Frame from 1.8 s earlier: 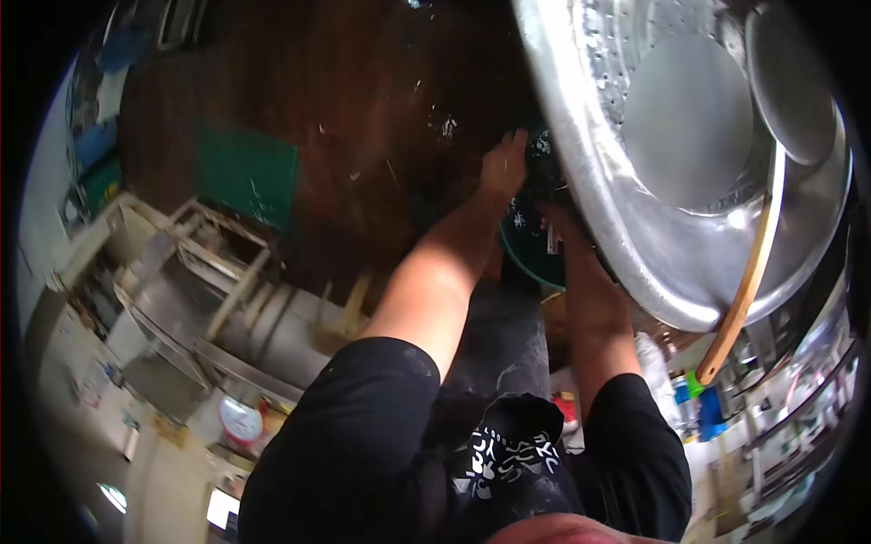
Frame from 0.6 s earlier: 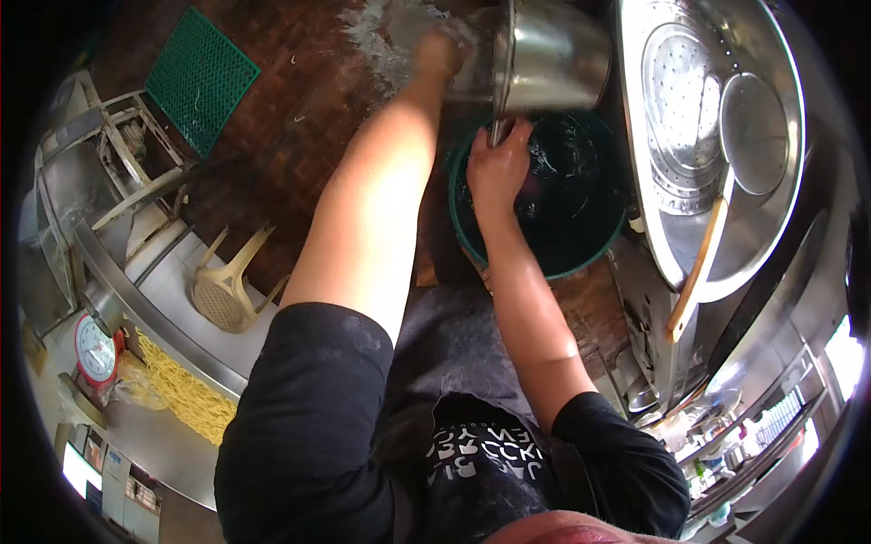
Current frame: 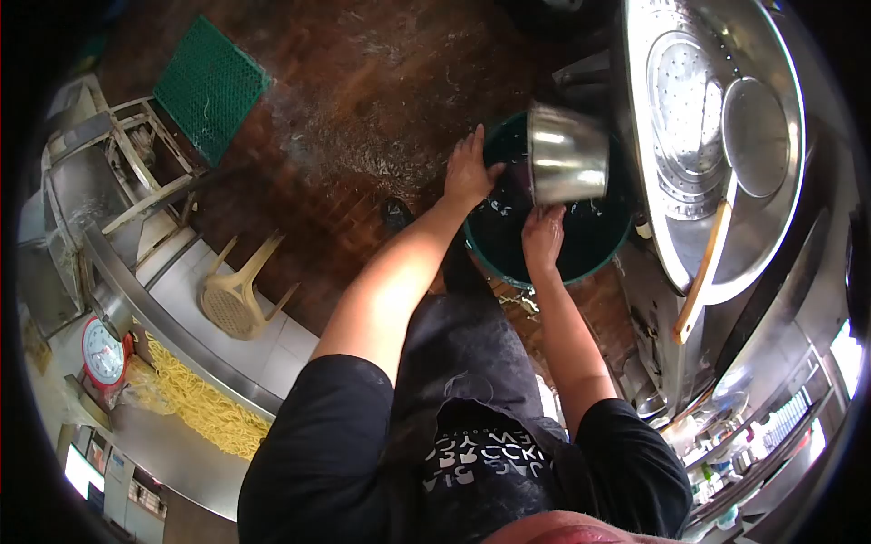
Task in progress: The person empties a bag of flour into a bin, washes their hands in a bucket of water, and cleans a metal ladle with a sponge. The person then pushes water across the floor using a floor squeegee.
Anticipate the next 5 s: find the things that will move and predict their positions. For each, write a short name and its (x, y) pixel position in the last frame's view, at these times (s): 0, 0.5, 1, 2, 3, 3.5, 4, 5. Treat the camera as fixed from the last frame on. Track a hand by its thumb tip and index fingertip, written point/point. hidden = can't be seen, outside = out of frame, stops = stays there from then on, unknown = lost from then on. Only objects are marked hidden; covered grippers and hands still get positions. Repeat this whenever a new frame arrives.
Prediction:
metal dipper ladle: (565, 156) (536, 161) (530, 165) outside (519, 178) (527, 168) (531, 106) (526, 151)
left hand: (494, 157)/(479, 124) (478, 158)/(480, 129) (493, 151)/(483, 131) outside (493, 141)/(497, 115) (514, 129)/(501, 114) (465, 33)/(466, 52) (510, 128)/(516, 116)
right hand: (533, 209)/(551, 197) (509, 196)/(532, 183) (517, 217)/(519, 218) (460, 25)/(482, 25) (531, 209)/(534, 208) (510, 212)/(512, 215) (474, 161)/(488, 156) (513, 197)/(532, 184)

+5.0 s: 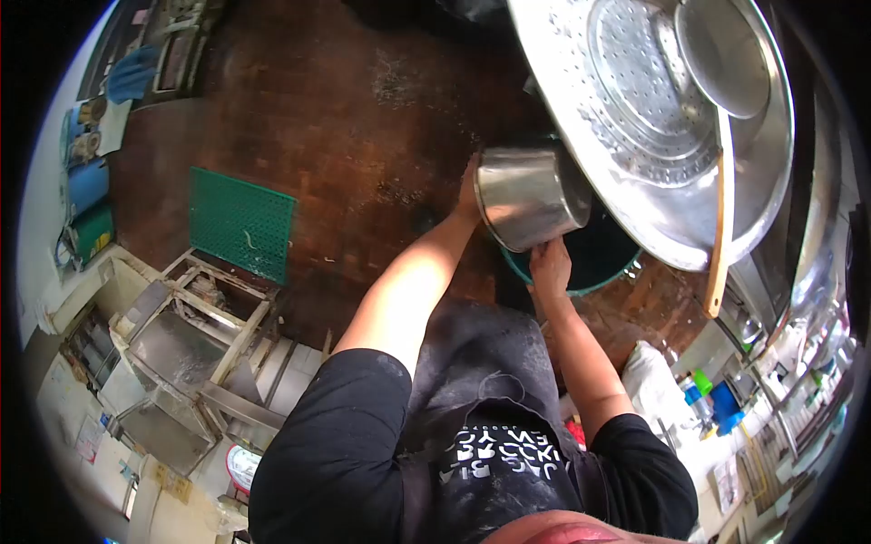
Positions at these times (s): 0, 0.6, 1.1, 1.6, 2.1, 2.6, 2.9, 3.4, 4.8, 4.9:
metal dipper ladle: (531, 197) (529, 186) (536, 191) (535, 203) (402, 144) (434, 85) (557, 193) (539, 175) (381, 155) (389, 132)
left hand: (510, 179)/(510, 162) (501, 187)/(495, 163) (511, 179)/(498, 161) (440, 147)/(452, 153) (326, 128)/(328, 133) (438, 96)/(432, 85) (501, 172)/(487, 158) (504, 175)/(493, 164) (330, 303)/(307, 293) (333, 300)/(310, 290)
right hand: (537, 242)/(547, 225) (537, 218)/(549, 207) (535, 225)/(539, 225) (529, 280)/(535, 260) (395, 228)/(414, 209) (477, 161)/(484, 146) (551, 244)/(562, 229) (552, 207)/(557, 198) (412, 192)/(411, 190) (427, 166)/(422, 166)

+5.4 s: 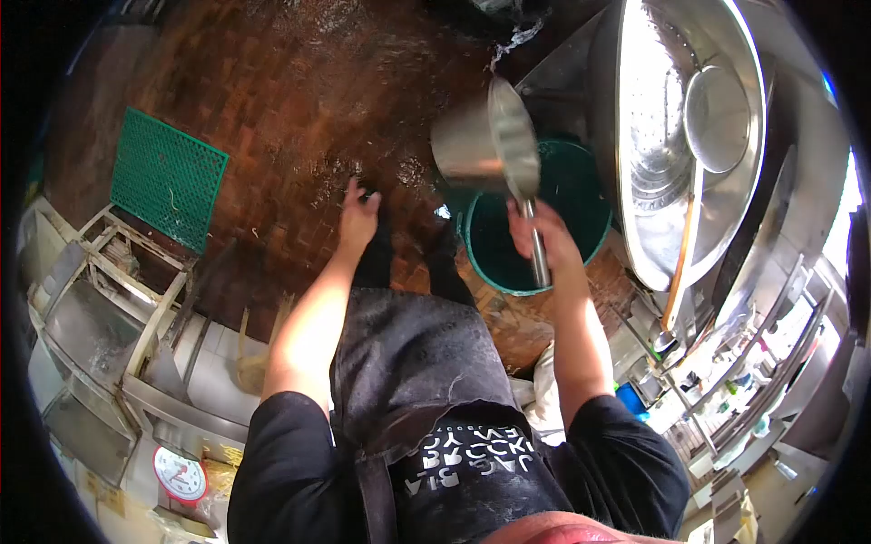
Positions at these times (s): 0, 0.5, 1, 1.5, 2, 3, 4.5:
metal dipper ladle: (487, 143) (526, 188) (490, 181) (551, 206) (411, 114) (248, 157) (521, 186)
left hand: (376, 197)/(351, 179) (474, 204)/(468, 168) (474, 203)/(472, 172) (461, 202)/(439, 174) (267, 275)/(244, 267) (282, 277)/(259, 265) (535, 317)/(525, 278)
right hand: (524, 220)/(516, 210) (528, 224)/(534, 217) (501, 203)/(510, 196) (533, 269)/(537, 255) (412, 184)/(418, 177) (262, 217)/(268, 208) (621, 349)/(623, 343)

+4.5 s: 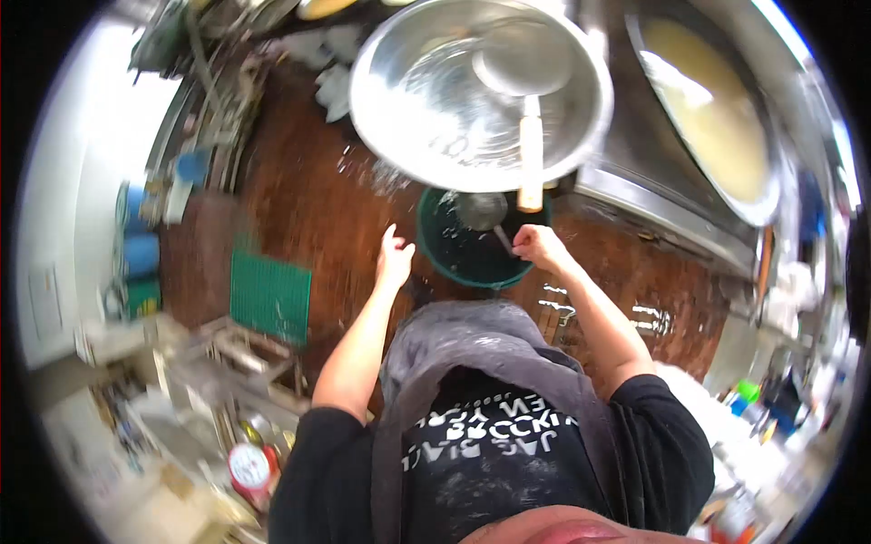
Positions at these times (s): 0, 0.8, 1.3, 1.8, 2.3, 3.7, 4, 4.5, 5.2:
left hand: (411, 247)/(391, 227) (423, 252)/(394, 226) (411, 249)/(381, 226) (408, 249)/(378, 225) (361, 255)/(335, 239) (274, 342)/(289, 346) (256, 337)/(260, 339) (162, 378)/(166, 378) (145, 408)/(151, 412)
right hand: (515, 250)/(516, 246) (576, 246)/(575, 248) (567, 240)/(566, 240) (568, 241)/(567, 241) (498, 249)/(499, 250) (157, 242)/(153, 241) (146, 309)/(146, 309) (138, 352)/(139, 354) (141, 300)/(142, 300)

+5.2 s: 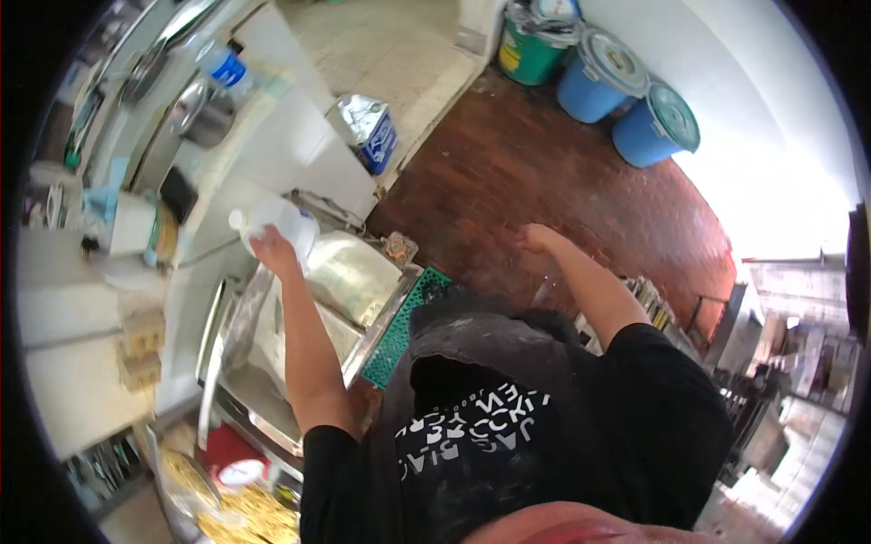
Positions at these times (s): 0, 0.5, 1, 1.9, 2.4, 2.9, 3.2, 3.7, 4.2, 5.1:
white plastic jug: (279, 228) (417, 87) (589, 13) outside hidden hidden hidden hidden outside outside
left hand: (268, 221)/(262, 225) (422, 66)/(405, 66) outside outside (637, 74)/(635, 75) (668, 199)/(665, 198) (616, 325)/(614, 327) (523, 437)/(519, 441) (629, 215)/(622, 212) (688, 157)/(685, 155)
right hand: (520, 248)/(520, 242) (594, 270)/(591, 269) (654, 203)/(651, 205) (573, 207)/(568, 206) (475, 192)/(472, 197) (455, 267)/(451, 266) (426, 311)/(424, 308) (421, 398)/(419, 394) (541, 462)/(539, 460) (709, 299)/(706, 301)

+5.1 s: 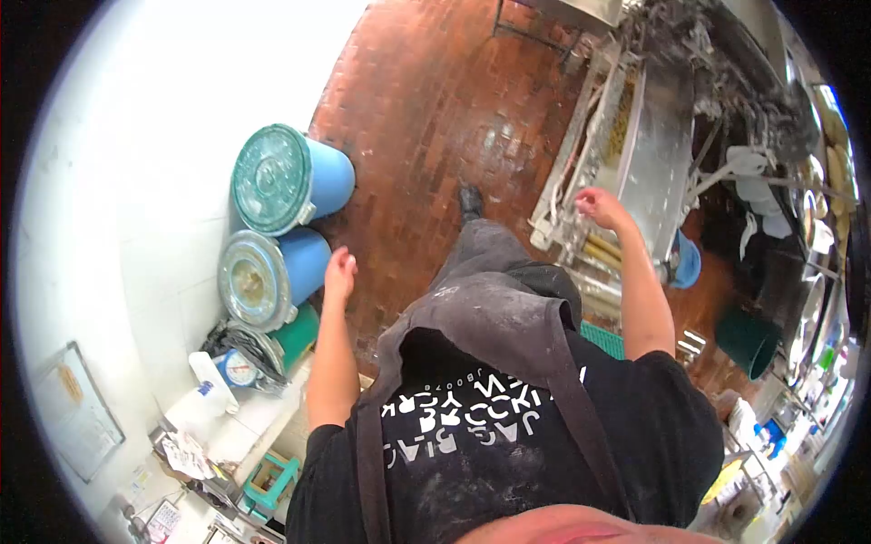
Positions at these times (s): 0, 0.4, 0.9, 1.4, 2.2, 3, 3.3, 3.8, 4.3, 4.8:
floor squeegee with red handle and green head: outside outside outside outside outside (425, 26) (509, 75) (469, 155) (446, 258) (417, 272)
left hand: (352, 261)/(345, 252) (347, 274)/(346, 276) outside outside outside (450, 19)/(452, 16) (515, 81)/(523, 78) (496, 139)/(502, 127) (460, 231)/(468, 229) (431, 258)/(438, 247)
right hand: (577, 202)/(577, 201) (488, 15)/(492, 16) (532, 77)/(545, 82) (544, 4)/(547, 10) outside outside (473, 41)/(472, 35) (448, 144)/(469, 140) (358, 337)/(397, 335) (340, 384)/(376, 391)

